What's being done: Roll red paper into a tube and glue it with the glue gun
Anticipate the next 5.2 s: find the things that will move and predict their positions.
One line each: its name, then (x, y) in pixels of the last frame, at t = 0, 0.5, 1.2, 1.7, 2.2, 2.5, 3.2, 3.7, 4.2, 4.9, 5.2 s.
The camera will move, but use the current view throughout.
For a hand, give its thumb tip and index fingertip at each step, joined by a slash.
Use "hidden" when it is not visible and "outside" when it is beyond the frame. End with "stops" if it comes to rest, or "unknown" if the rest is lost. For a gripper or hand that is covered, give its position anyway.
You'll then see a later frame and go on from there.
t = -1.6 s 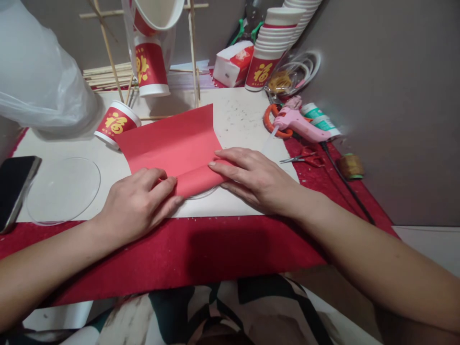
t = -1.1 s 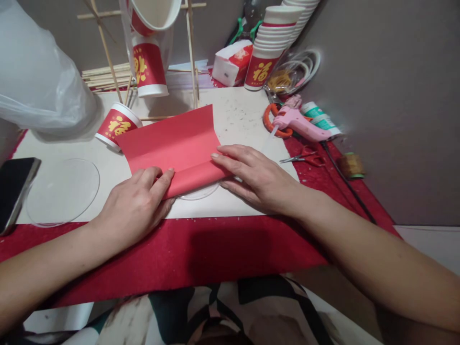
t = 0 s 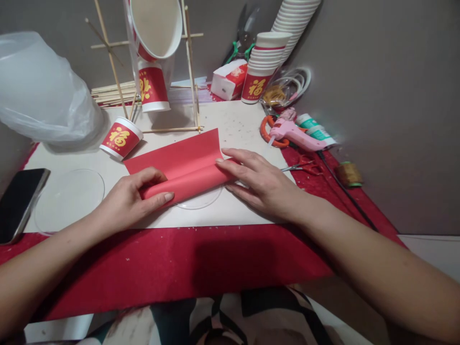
red paper sheet: (180, 168) (181, 169) (181, 164) (184, 168) (185, 177) (187, 177) (186, 158) (185, 165) (182, 148) stops
left hand: (174, 195)/(166, 188) (165, 185)/(161, 177) (165, 191)/(162, 176) (163, 189)/(159, 184) (164, 190)/(161, 182) (163, 190)/(162, 177) (115, 145)/(120, 153) (148, 162)/(155, 172) (145, 161)/(152, 163) (144, 157)/(153, 161) (145, 159)/(155, 165)
right hand: (231, 184)/(214, 163) (229, 182)/(211, 162) (233, 173)/(220, 142) (199, 153)/(193, 153) (212, 166)/(201, 171) (211, 186)/(200, 169) (227, 166)/(214, 152) (228, 165)/(211, 159) (244, 147)/(248, 107) (250, 136)/(239, 147) (246, 136)/(237, 147)

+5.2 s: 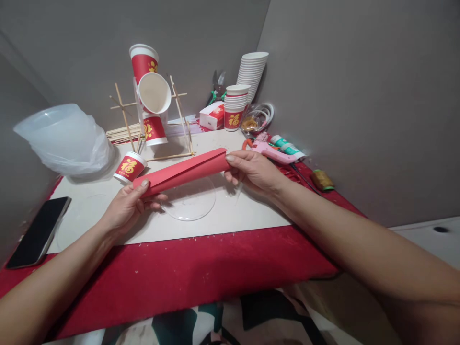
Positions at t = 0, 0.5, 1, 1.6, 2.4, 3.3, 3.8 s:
red paper sheet: (181, 172) (183, 174) (181, 174) (180, 169) (187, 170) (180, 176) (194, 201)
left hand: (153, 181)/(160, 185) (155, 183)/(161, 186) (160, 192)/(162, 193) (164, 200)/(167, 191) (172, 214)/(176, 209) (151, 189)/(149, 183) (157, 192)/(158, 190)
right hand: (223, 159)/(221, 167) (225, 155)/(220, 171) (220, 166)/(221, 168) (220, 173)/(218, 171) (225, 158)/(224, 161) (225, 163)/(220, 167) (223, 167)/(216, 141)

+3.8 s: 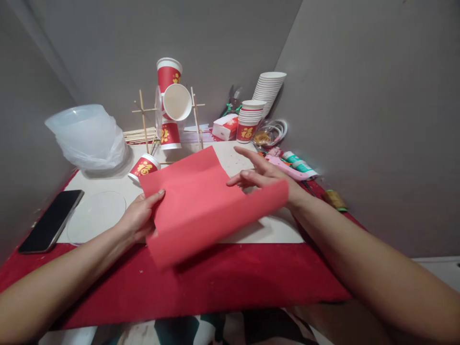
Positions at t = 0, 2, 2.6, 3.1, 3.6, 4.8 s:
red paper sheet: (205, 206) (191, 191) (192, 199) (214, 211) (214, 208) (201, 190)
right hand: (237, 176)/(232, 150) (231, 193)/(233, 207) (231, 191)/(239, 198) (233, 178)/(231, 177) (231, 175)/(224, 180) (239, 185)/(238, 190)

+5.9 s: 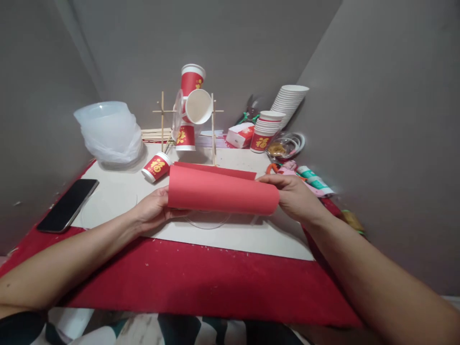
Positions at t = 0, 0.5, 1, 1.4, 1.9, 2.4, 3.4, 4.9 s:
red paper sheet: (222, 190) (225, 192) (224, 197) (221, 197) (220, 200) (219, 205) (216, 193) (223, 194)
left hand: (187, 200)/(192, 188) (177, 188)/(188, 184) (177, 191)/(189, 185) (175, 187)/(186, 183) (174, 203)/(188, 190) (179, 194)/(187, 194) (189, 197)/(191, 185) (197, 208)/(198, 203)
right hand: (251, 196)/(250, 191) (251, 203)/(249, 197) (250, 208)/(246, 206) (248, 211)/(245, 209) (244, 213)/(244, 213) (248, 211)/(244, 212) (247, 202)/(250, 193) (249, 202)/(249, 194)

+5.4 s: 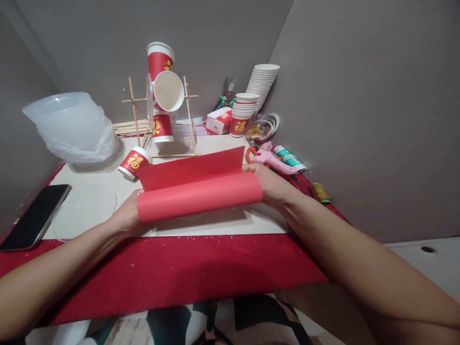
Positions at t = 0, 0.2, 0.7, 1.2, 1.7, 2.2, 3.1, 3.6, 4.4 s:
left hand: (173, 199)/(177, 187) (174, 201)/(178, 186) (176, 208)/(176, 206) (175, 206)/(174, 199) (171, 198)/(177, 189) (176, 209)/(178, 207) (170, 204)/(171, 195) (169, 202)/(170, 197) (168, 213)/(166, 212)
right hand: (228, 189)/(228, 181) (228, 189)/(227, 181) (228, 191)/(228, 180) (230, 191)/(226, 182) (230, 192)/(222, 180) (228, 194)/(219, 180) (227, 189)/(217, 176) (231, 190)/(215, 173) (227, 191)/(219, 183)

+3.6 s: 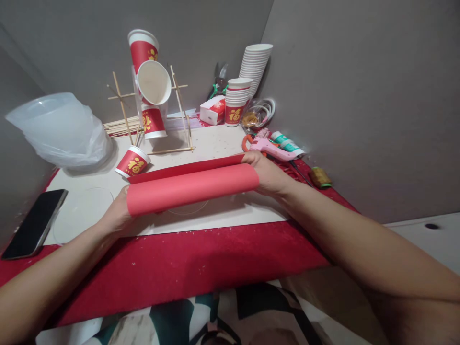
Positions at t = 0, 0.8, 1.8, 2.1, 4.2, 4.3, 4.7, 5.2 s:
red paper sheet: (193, 186) (191, 188) (193, 187) (193, 187) (200, 187) (197, 189) (201, 185) (205, 187)
left hand: (164, 200)/(164, 194) (164, 211)/(161, 210) (166, 205)/(166, 208) (165, 206)/(165, 207) (157, 202)/(161, 195) (156, 200)/(160, 195) (152, 197)/(159, 194) (160, 207)/(165, 209)
right hand: (224, 183)/(208, 166) (221, 184)/(213, 177) (222, 186)/(222, 185) (224, 185)/(219, 183) unknown

